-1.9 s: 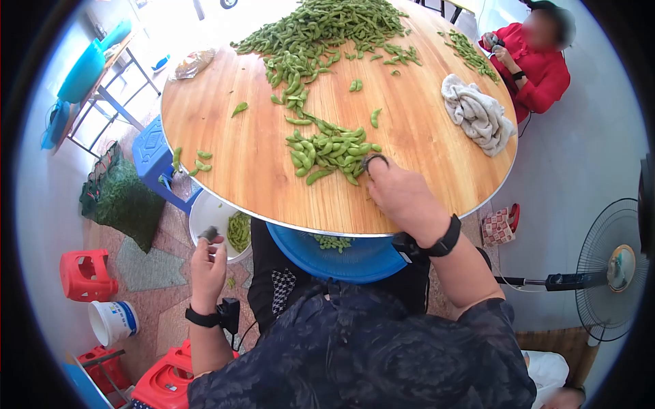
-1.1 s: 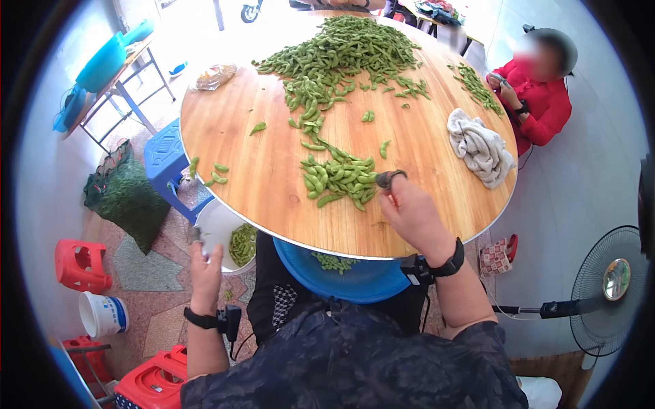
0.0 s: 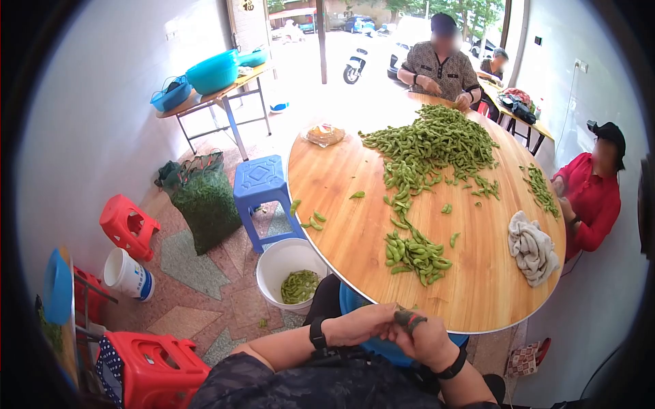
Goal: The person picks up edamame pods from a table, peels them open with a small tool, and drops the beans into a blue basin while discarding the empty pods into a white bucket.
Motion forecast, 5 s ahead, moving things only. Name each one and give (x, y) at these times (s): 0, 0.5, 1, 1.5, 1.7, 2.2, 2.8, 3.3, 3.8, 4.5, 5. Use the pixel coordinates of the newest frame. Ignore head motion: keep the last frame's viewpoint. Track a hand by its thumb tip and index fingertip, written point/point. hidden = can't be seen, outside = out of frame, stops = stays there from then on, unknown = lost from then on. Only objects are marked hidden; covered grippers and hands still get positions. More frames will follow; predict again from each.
small red-handled peeling tool: (438, 307) (424, 339) (417, 349) (419, 361) (415, 363) (396, 359) (402, 357) hidden hidden (425, 337) (408, 366)
green edamame pod: hidden (404, 313) (402, 318) (399, 328) (394, 337) (391, 325) (392, 325) (347, 300) hidden hidden hidden
green edamame pod: hidden hidden hidden hidden hidden hidden hidden hidden hidden (405, 310) (390, 332)
left hand: (396, 306)/(402, 324) (398, 314)/(398, 322) (397, 324)/(400, 329) (392, 334)/(379, 333) (386, 342)/(376, 345) (385, 328)/(375, 333) (389, 320)/(381, 334) (345, 304)/(342, 307) (332, 300)/(334, 299) (398, 320)/(399, 329) (381, 344)/(369, 341)
right hand: (403, 329)/(399, 322) (430, 312)/(423, 298) (412, 325)/(405, 322) (411, 335)/(405, 332) (406, 340)/(399, 337) (392, 330)/(389, 330) (392, 330)/(391, 326) (402, 342)/(406, 335) (444, 271)/(446, 264) (418, 320)/(420, 304) (401, 338)/(397, 338)

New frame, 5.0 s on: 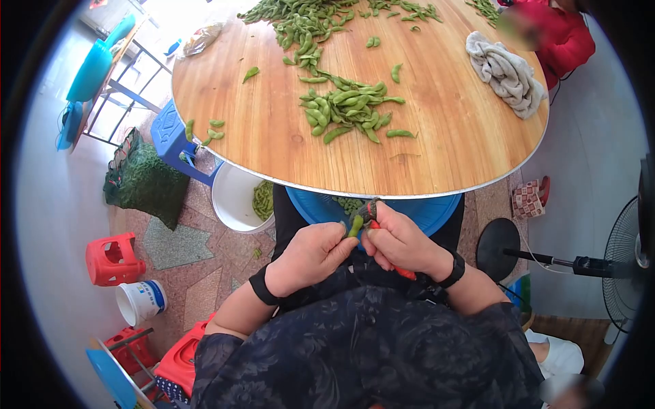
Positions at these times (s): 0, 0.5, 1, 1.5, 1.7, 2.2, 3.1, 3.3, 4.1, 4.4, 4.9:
small red-handled peeling tool: (397, 265) (393, 270) (388, 255) (389, 248) (384, 249) (390, 245) hidden hidden (413, 204) (406, 232) (396, 238)
green edamame pod: (356, 225) (356, 233) (359, 215) (364, 209) (362, 207) (359, 209) hidden hidden hidden hidden hidden
green edamame pod: (400, 134) (400, 134) (400, 134) (400, 134) (400, 134) (400, 134) (400, 134) (394, 133) (371, 187) (362, 193) (356, 212)
left hand: (352, 244)/(335, 246) (350, 243)/(345, 259) (352, 228)/(335, 231) (359, 217)/(359, 233) (356, 210)/(350, 220) (352, 204)/(351, 219) (249, 205)/(247, 201) (330, 234)/(326, 231) (368, 202)/(368, 213) (352, 207)/(352, 220) (351, 224)/(350, 236)
right hand: (372, 229)/(368, 230) (365, 237)/(356, 238) (364, 220)/(358, 220) (369, 214)/(367, 220) (366, 212)/(363, 219) (360, 211)/(361, 209) (406, 190)/(409, 182) (405, 132)/(406, 123) (379, 171)/(378, 167) (386, 195)/(375, 189) (377, 209)/(366, 201)

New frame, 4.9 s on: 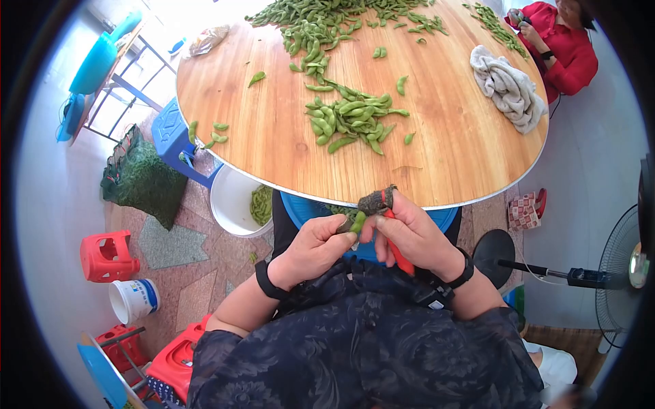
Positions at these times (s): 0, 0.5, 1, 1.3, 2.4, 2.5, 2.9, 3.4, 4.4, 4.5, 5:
small red-handled peeling tool: (397, 249) (402, 268) (394, 276) (388, 266) hidden hidden hidden (416, 198) (377, 234) (377, 234) (387, 254)
green edamame pod: (358, 222) (362, 235) (353, 250) (359, 231) (332, 224) hidden hidden hidden hidden hidden hidden
green edamame pod: hidden hidden hidden hidden hidden hidden hidden (383, 188) (360, 230) (360, 231) (356, 236)
left hand: (354, 234)/(352, 246) (356, 248)/(345, 257) (344, 253)/(349, 261) (356, 242)/(353, 247) (329, 229)/(319, 241) (284, 216)/(277, 221) (270, 215)/(271, 208) (333, 202)/(350, 216) (358, 238)/(358, 239) (357, 240)/(354, 241) (348, 234)/(350, 239)
right hand: (380, 221)/(369, 212) (383, 241)/(370, 236) (367, 250)/(357, 249) (368, 232)/(361, 231) (384, 222)/(386, 214) (388, 244)/(391, 236) (413, 111)/(414, 100) (407, 190)/(399, 160) (374, 237)/(378, 228) (373, 238)/(376, 228) (364, 237)/(365, 231)

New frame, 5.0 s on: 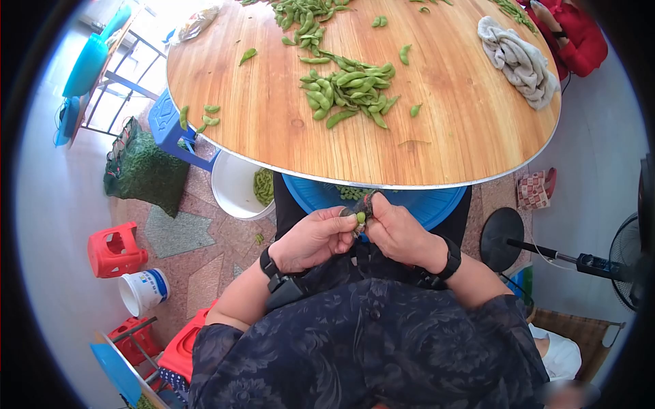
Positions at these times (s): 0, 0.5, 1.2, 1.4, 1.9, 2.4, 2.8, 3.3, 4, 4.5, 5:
small red-handled peeling tool: (394, 237) (403, 254) (397, 237) (404, 239) (405, 242) (406, 245) (407, 248) (400, 248) (390, 225) (387, 238) (412, 255)
green edamame pod: (360, 218) (363, 216) (366, 203) (364, 201) (362, 215) (357, 221) (368, 219) (364, 205) (374, 218) (374, 234) (376, 207)
left hand: (351, 216)/(353, 221) (357, 216)/(359, 228) (362, 199)/(364, 220) (359, 199)/(354, 223) (362, 202)/(353, 226) (358, 218)/(350, 241) (363, 228)/(353, 242) (356, 219)/(353, 234) (362, 237)/(345, 237) (363, 246)/(350, 257) (365, 220)/(348, 216)
right hand: (368, 219)/(370, 213) (364, 220)/(362, 218) (369, 205)/(365, 211) (369, 206)/(370, 207) (371, 210)/(373, 206) (390, 198)/(389, 186) (369, 218)/(370, 220) (380, 219)/(376, 215) (384, 231)/(385, 224) (380, 245)/(373, 235) (382, 218)/(374, 212)

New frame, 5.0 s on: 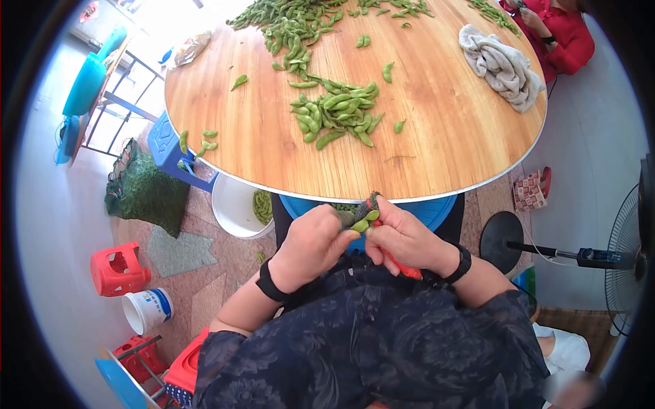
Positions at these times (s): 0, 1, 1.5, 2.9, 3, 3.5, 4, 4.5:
small red-handled peeling tool: (401, 264) (438, 154) hidden hidden hidden (427, 139) (430, 131) (427, 181)
short green edamame pod: (399, 126) (399, 126) (399, 126) (399, 126) (399, 126) (399, 126) (413, 131) (394, 179)
left hand: (355, 234)/(340, 231) (217, 228)/(206, 217) (332, 262)/(320, 261) (351, 224)/(364, 211) (345, 220)/(358, 210) (357, 266)/(350, 259) (327, 262)/(322, 256) (313, 247)/(323, 240)
right hand: (371, 231)/(364, 225) (429, 151)/(432, 137) (405, 131)/(406, 121) (419, 140)/(420, 128) (417, 139)/(419, 127) (421, 139)/(424, 132) (420, 134)/(426, 125) (401, 186)/(391, 153)

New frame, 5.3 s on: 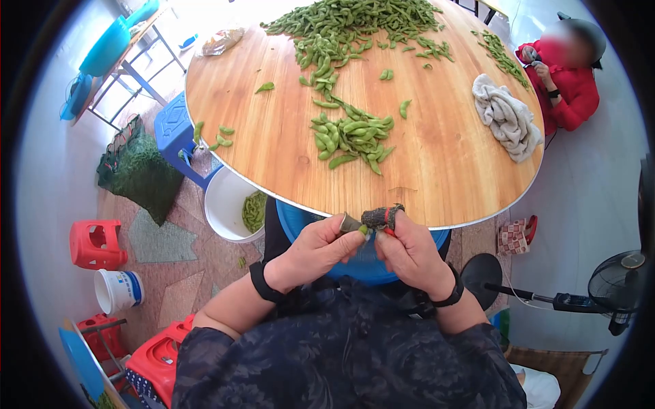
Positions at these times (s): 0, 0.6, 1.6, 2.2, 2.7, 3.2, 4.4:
small red-handled peeling tool: (389, 232) (383, 247) (388, 242) (390, 236) (392, 230) (394, 263) (395, 283)
green edamame pod: hidden hidden hidden hidden (354, 197) (361, 225) (364, 242)
left hand: (358, 236)/(360, 243) (355, 250)/(347, 248) (359, 248)/(349, 249) (237, 222)/(234, 205) (355, 205)/(374, 203) (355, 235)/(354, 247) (358, 241)/(353, 258)
right hand: (382, 239)/(374, 223) (382, 249)/(375, 236) (372, 248)/(385, 236) (391, 163)/(399, 150) (376, 221)/(378, 200) (376, 238)/(367, 233) (371, 238)/(369, 244)

